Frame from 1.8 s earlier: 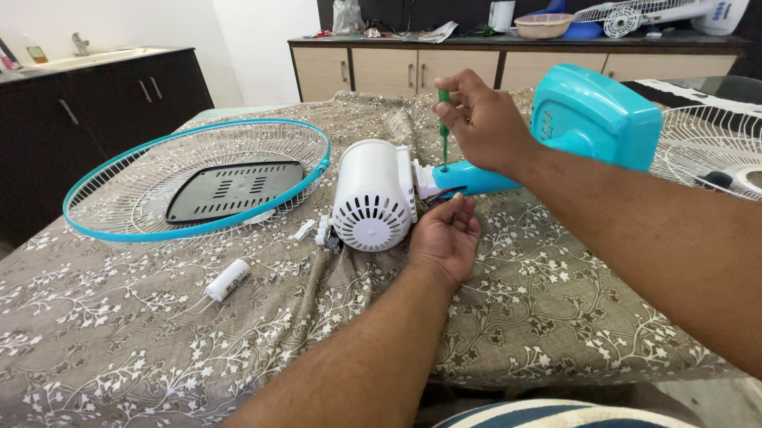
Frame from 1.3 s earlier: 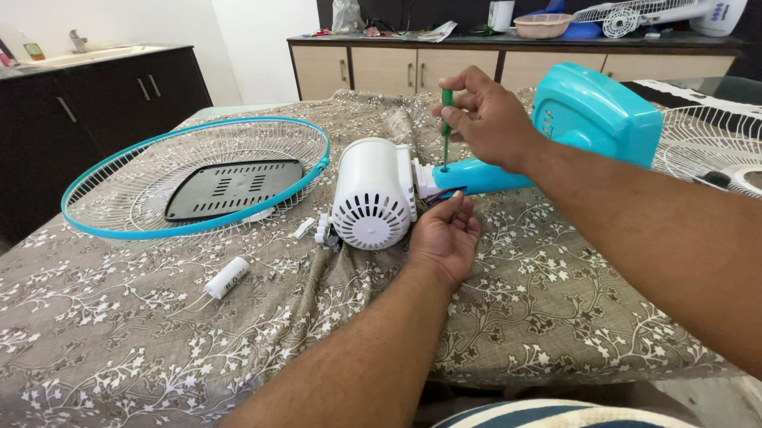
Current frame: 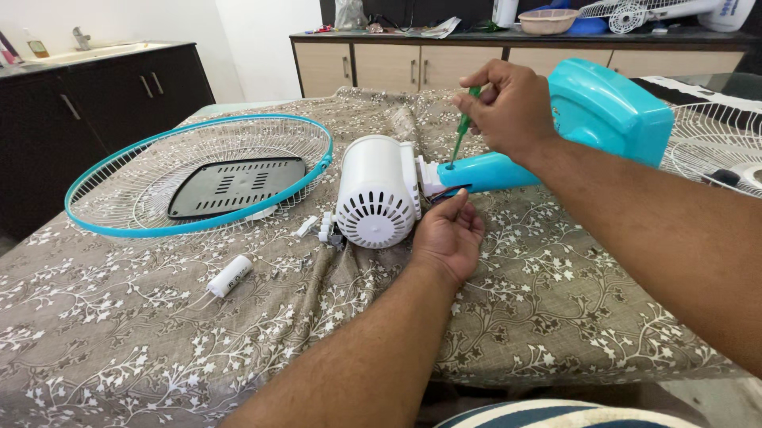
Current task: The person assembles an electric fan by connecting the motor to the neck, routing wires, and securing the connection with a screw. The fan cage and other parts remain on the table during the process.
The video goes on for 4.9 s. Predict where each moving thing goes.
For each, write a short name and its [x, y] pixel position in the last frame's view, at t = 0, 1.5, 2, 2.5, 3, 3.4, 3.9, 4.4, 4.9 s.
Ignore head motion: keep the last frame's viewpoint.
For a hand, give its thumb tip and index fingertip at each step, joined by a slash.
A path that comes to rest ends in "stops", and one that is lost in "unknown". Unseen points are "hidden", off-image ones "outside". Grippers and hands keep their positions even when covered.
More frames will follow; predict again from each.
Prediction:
green screwdriver: [464, 122] [461, 123] [451, 123] [454, 123] [450, 122] [453, 123] [458, 123] [449, 124] [447, 120]
left hand: [461, 192]/[458, 194] [458, 190]/[457, 193] [459, 192]/[458, 193] [461, 192]/[459, 195] [458, 192]/[456, 194] [460, 193]/[459, 195] [458, 193]/[456, 197] [458, 194]/[457, 197] [475, 195]/[480, 195]
right hand: [459, 101]/[466, 89] [454, 101]/[471, 81] [445, 105]/[451, 90] [444, 113]/[452, 92] [448, 122]/[447, 90] [441, 125]/[454, 92] [446, 122]/[456, 86] [441, 125]/[444, 92] [434, 127]/[448, 90]

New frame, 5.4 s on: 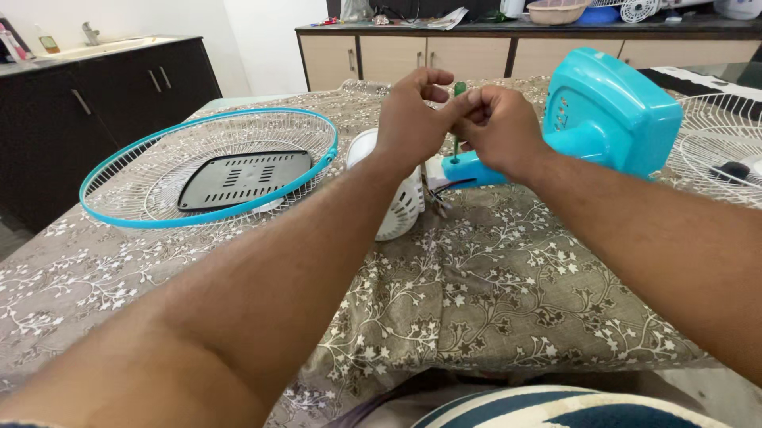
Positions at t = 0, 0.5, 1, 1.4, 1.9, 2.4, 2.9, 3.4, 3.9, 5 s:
green screwdriver: [457, 117] [454, 121] [452, 122] [445, 122] [447, 123] [447, 124] [454, 118] [449, 119] [405, 131] [219, 286]
turquoise fan stand with white motor: [557, 145] [563, 145] [555, 151] [528, 162] stops
left hand: [470, 97]/[448, 84] [467, 103]/[454, 107] [459, 103]/[452, 83] [458, 96]/[452, 89] [461, 99]/[444, 92] [454, 102]/[447, 87] [466, 107]/[459, 77] [460, 109]/[450, 83] [412, 125]/[395, 114] [203, 281]/[192, 289]
right hand: [450, 120]/[459, 117] [459, 194]/[466, 146] [459, 209]/[465, 160] [480, 161]/[495, 168] [496, 191]/[464, 179] [494, 191]/[463, 180] [502, 189]/[464, 178] [499, 185]/[463, 180] [438, 224]/[439, 224] [416, 264]/[424, 253]

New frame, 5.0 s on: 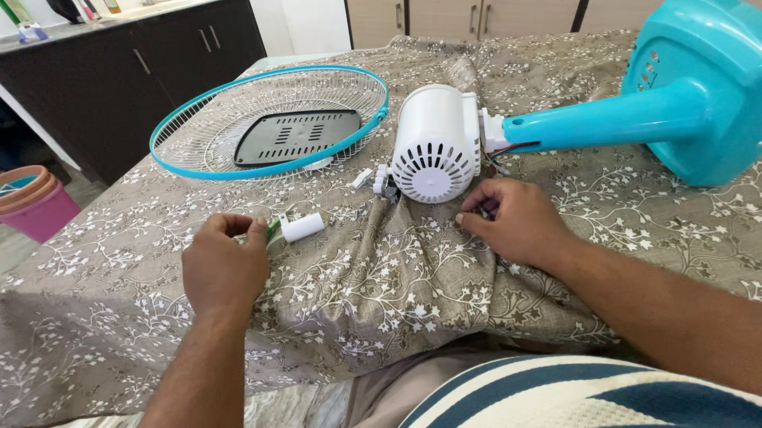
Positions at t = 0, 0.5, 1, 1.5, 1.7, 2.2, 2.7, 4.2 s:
turquoise fan stand with white motor: [577, 124] [577, 124] [581, 119] [571, 122] [567, 117] [571, 110] [586, 97] [595, 118]
left hand: [260, 223]/[250, 230] [392, 176]/[375, 176] [401, 112]/[402, 129] [436, 140]/[407, 136] [446, 150]/[408, 135] [458, 172]/[399, 131] [466, 193]/[425, 133] [421, 202]/[397, 166]
right hand: [465, 223]/[473, 213] [501, 177]/[499, 176] [546, 140]/[528, 151] [599, 98]/[556, 112] [591, 100]/[557, 112] [600, 100]/[561, 112] [636, 96]/[563, 99] [492, 213]/[512, 190]

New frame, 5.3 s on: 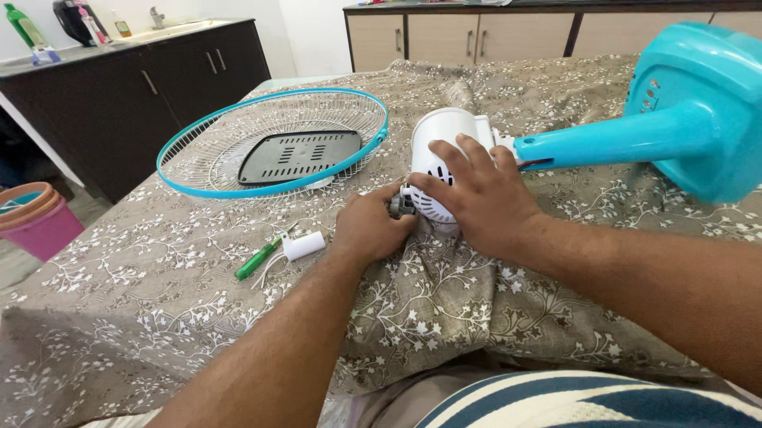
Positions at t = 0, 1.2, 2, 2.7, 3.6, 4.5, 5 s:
push-button switch block: [401, 203] [384, 190] [363, 190] [349, 210] [350, 220] [336, 202] [336, 202]
left hand: [411, 222]/[401, 186] [392, 209]/[371, 195] [365, 184]/[343, 169] [366, 217]/[351, 199] [367, 238]/[350, 213] [393, 247]/[379, 216] [425, 165]/[385, 165]
right hand: [458, 212]/[412, 175] [461, 228]/[415, 179] [552, 235]/[554, 206] [564, 240]/[571, 225] [561, 238]/[569, 224] [562, 239]/[569, 224] [588, 209]/[594, 204]

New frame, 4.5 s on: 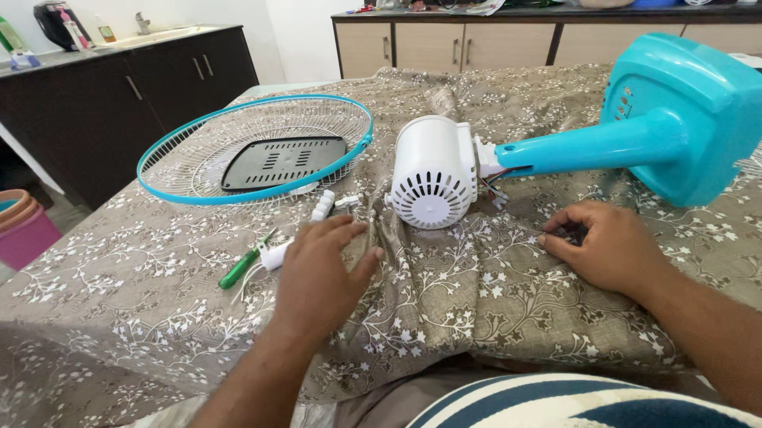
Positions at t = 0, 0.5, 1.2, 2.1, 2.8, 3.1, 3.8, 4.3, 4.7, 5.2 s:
turquoise fan stand with white motor: [569, 149] [566, 147] [571, 160] [592, 172] [605, 207] [602, 181] [557, 113] [559, 105] [546, 105] [524, 102]
left hand: [377, 254]/[363, 222] [408, 172]/[369, 172] [427, 125]/[430, 163] [452, 127]/[438, 150] [496, 202]/[381, 141] [481, 170]/[412, 136] [458, 85]/[446, 54] [463, 75]/[457, 48] [477, 75]/[455, 69] [546, 177]/[537, 117]
right hand: [543, 244]/[550, 229] [567, 215]/[573, 209] [670, 84]/[690, 82] [702, 175]/[716, 173] [730, 217]/[739, 211] [742, 150]/[753, 141] [657, 80]/[671, 75] [638, 68]/[646, 74] [597, 84]/[620, 80] [537, 119]/[553, 105]

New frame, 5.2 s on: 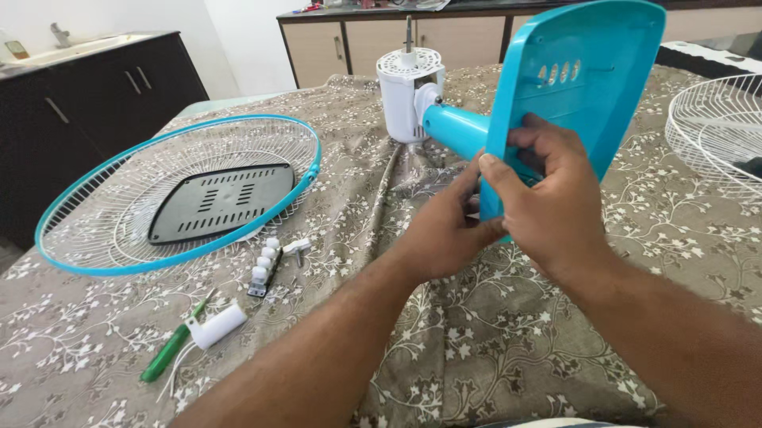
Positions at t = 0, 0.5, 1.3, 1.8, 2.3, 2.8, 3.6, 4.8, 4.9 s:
turquoise fan stand with white motor: [474, 133] [471, 168] [465, 177] [467, 179] [464, 178] [461, 177] [456, 195] [459, 147] [465, 148]
left hand: [507, 223]/[490, 152] [439, 244]/[432, 197] [432, 275]/[377, 212] [454, 293]/[379, 240] [429, 269]/[401, 227] [383, 204]/[376, 191] [384, 277]/[354, 244] [440, 217]/[399, 164] [451, 221]/[409, 173]
right hand: [489, 163]/[504, 142] [462, 262]/[458, 236] [508, 281]/[526, 246] [503, 288]/[522, 253] [514, 287]/[522, 267] [510, 313]/[519, 281] [524, 301]/[536, 289] [533, 285]/[545, 276] [546, 277]/[552, 269]

